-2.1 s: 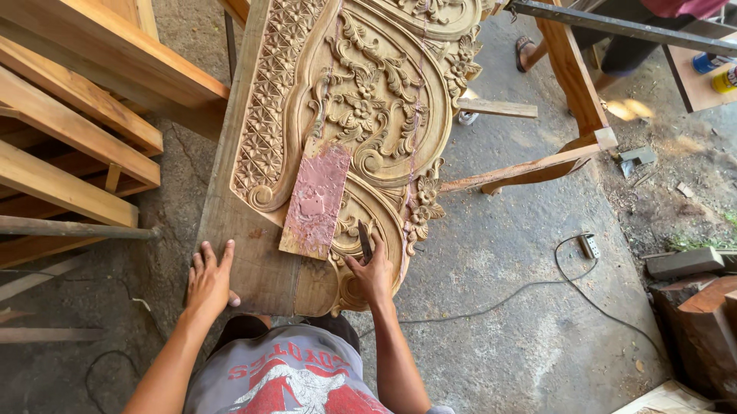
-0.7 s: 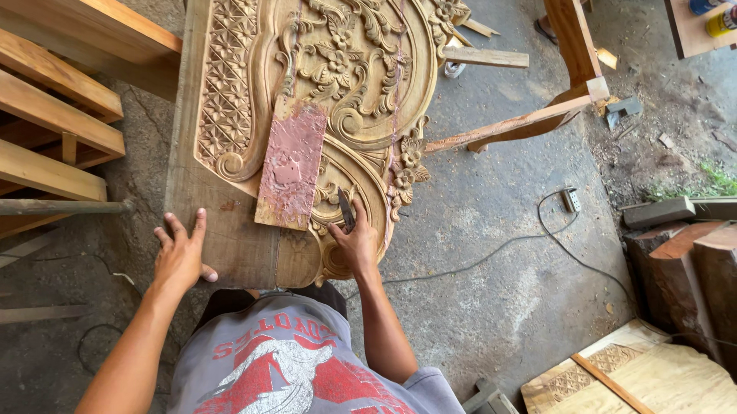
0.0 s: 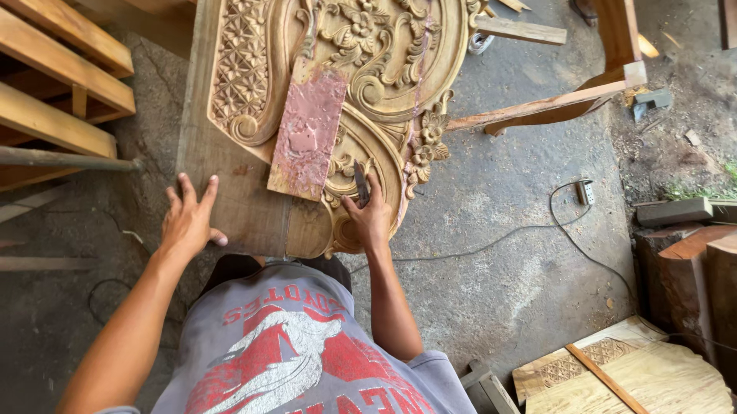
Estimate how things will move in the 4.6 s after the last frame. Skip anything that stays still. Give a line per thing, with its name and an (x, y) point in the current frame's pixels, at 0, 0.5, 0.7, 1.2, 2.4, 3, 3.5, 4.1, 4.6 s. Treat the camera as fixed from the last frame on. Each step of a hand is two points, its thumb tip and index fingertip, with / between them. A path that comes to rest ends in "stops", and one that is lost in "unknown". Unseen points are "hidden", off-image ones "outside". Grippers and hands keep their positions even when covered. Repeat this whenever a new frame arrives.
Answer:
wooden board with pink putty: (307, 130) (307, 130) (307, 130) (312, 126) (323, 90) (377, 56) (336, 60) (344, 80) (341, 80)
thin metal putty knife: (362, 185) (361, 194) (343, 199) (344, 200) (385, 142) (424, 111) outside outside outside
left hand: (225, 241)/(215, 176) (270, 192)/(272, 186) (279, 186)/(279, 183) (279, 179)/(276, 176) (308, 176)/(314, 168) (365, 163)/(361, 157) (364, 176)/(359, 176) (378, 177)/(371, 179) (376, 176)/(370, 178)
right hand: (344, 198)/(372, 175) (341, 209)/(350, 195) (326, 214)/(332, 203) (326, 215)/(331, 196) (405, 155)/(397, 142) (444, 103)/(434, 91) outside outside outside

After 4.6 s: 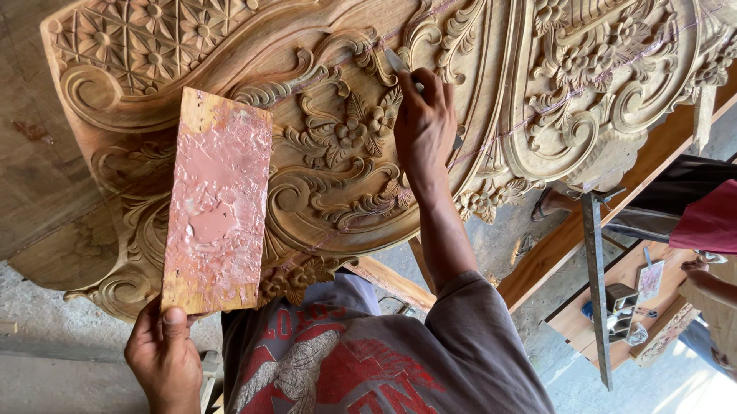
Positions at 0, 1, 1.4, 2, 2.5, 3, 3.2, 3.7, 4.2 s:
wooden board with pink putty: (218, 204) (229, 199) (228, 200) (234, 197) (233, 202) (231, 200) stops
thin metal putty knife: (402, 71) (400, 70) (399, 61) (387, 61) (395, 63) (393, 57) (389, 55) (385, 59) (380, 52)
left hand: (173, 311)/(174, 292) (188, 297)/(185, 281) (191, 299)/(190, 283) (196, 295)/(195, 278) (198, 294)/(199, 279) (200, 292)/(200, 277) (201, 292)/(200, 275) stops
right hand: (411, 91)/(400, 72) (410, 89)/(398, 74) (412, 82)/(395, 70) (407, 85)/(395, 66) (408, 79)/(393, 69) (405, 90)/(396, 61) (402, 89)/(391, 61) (388, 91)/(380, 70) (388, 87)/(379, 65)

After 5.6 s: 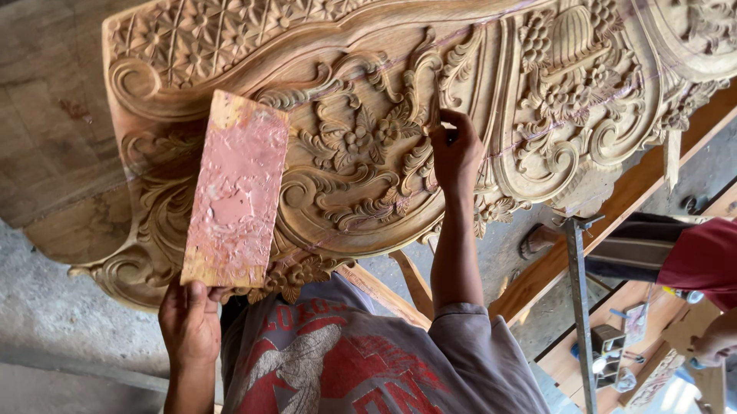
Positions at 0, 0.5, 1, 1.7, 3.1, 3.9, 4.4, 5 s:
wooden board with pink putty: (236, 192) (202, 198) (190, 202) (184, 199) (167, 219) (162, 152) (173, 148) (175, 146)
thin metal putty knife: (436, 112) (382, 103) (369, 101) (346, 107) (164, 296) (388, 114) (418, 75) (412, 60)
left hand: (197, 284)/(196, 266) (155, 299)/(154, 280) (148, 301)/(147, 284) (143, 302)/(141, 283) (92, 291)/(110, 265) (67, 229)/(81, 206) (78, 215)/(95, 196) (77, 211)/(92, 193)
right hand: (440, 128)/(440, 112) (389, 122)/(386, 110) (378, 121)/(371, 108) (364, 125)/(357, 114) (192, 303)/(177, 293) (394, 129)/(394, 122) (421, 86)/(421, 74) (413, 78)/(411, 72)

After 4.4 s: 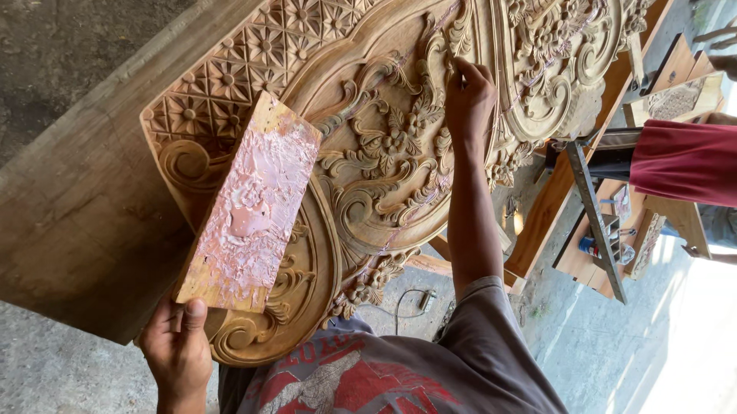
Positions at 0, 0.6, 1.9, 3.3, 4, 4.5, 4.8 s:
thin metal putty knife: (451, 60) (438, 44) (438, 44) (442, 50) (438, 49) (436, 44) (429, 39)
left hand: (195, 304)/(194, 278) (186, 299)/(186, 275) (183, 291)/(182, 272) (181, 286)/(183, 269) (184, 289)/(185, 268) (184, 291)/(183, 269) (182, 295)/(182, 274)
right hand: (457, 70)/(455, 58) (442, 63)/(438, 57) (446, 61)/(436, 58) (446, 66)/(441, 65) (451, 59)/(442, 60) (454, 56)/(442, 59) (454, 42)/(444, 48)

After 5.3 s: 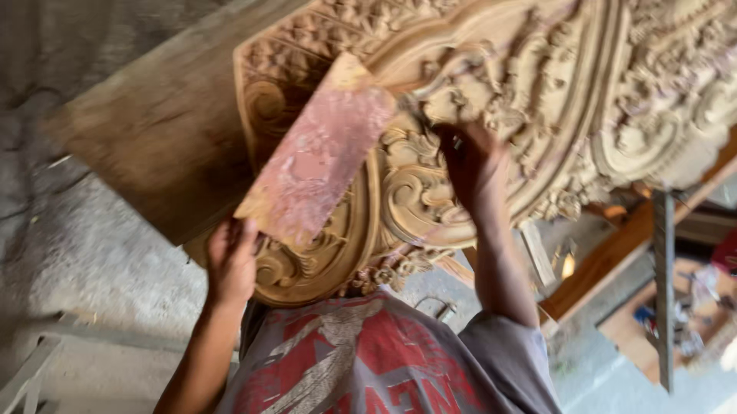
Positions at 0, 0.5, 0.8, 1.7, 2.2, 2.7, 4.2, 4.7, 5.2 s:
wooden board with pink putty: (318, 152) (318, 163) (320, 160) (351, 149) (349, 148) (344, 145) (349, 147) (343, 152) (326, 191)
thin metal putty knife: (431, 123) (356, 197) (355, 200) (573, 78) (571, 78) (575, 68) (545, 83) (564, 79) (509, 193)
left hand: (247, 221)/(254, 212) (255, 233)/(265, 216) (255, 231)/(265, 211) (279, 208)/(286, 198) (278, 208)/(285, 197) (274, 209)/(281, 200) (281, 210)/(289, 195) (270, 224)/(273, 217) (258, 268)/(264, 249)
right hand: (447, 134)/(444, 127) (381, 216)/(370, 198) (375, 217)/(364, 198) (578, 101)/(573, 89) (575, 99)/(569, 92) (582, 83)/(575, 78) (557, 95)/(550, 91) (563, 87)/(554, 84) (500, 213)/(500, 201)

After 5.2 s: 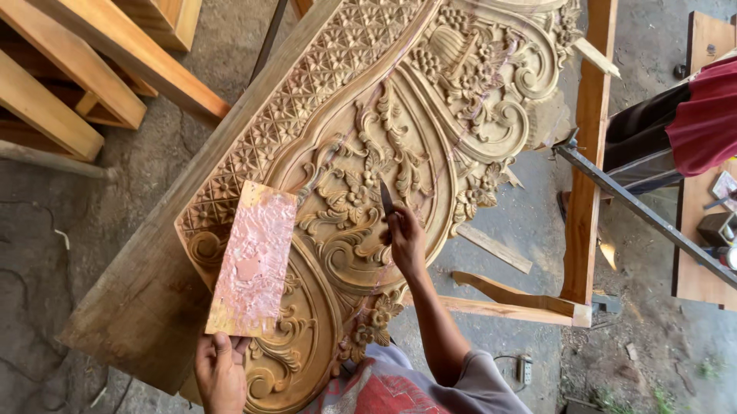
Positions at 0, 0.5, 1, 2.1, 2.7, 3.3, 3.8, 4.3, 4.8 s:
wooden board with pink putty: (253, 261) (263, 280) (264, 373) (384, 312) (403, 290) (396, 291) (395, 273) stops
thin metal putty knife: (387, 201) (422, 256) (409, 323) (457, 338) (444, 306) (488, 164) (476, 88) stops
left hand: (219, 335)/(223, 322) (235, 349)/(237, 339) outside (359, 391)/(362, 376) (398, 366)/(402, 366) (390, 358)/(387, 350) (401, 333)/(394, 340) stops
right hand: (389, 217)/(386, 210) (406, 270)/(409, 271) (401, 334)/(400, 321) (474, 344)/(467, 337) (462, 307)/(454, 301) (501, 167)/(496, 164) (496, 83)/(490, 89) (482, 92)/(475, 90) (486, 91)/(473, 89)

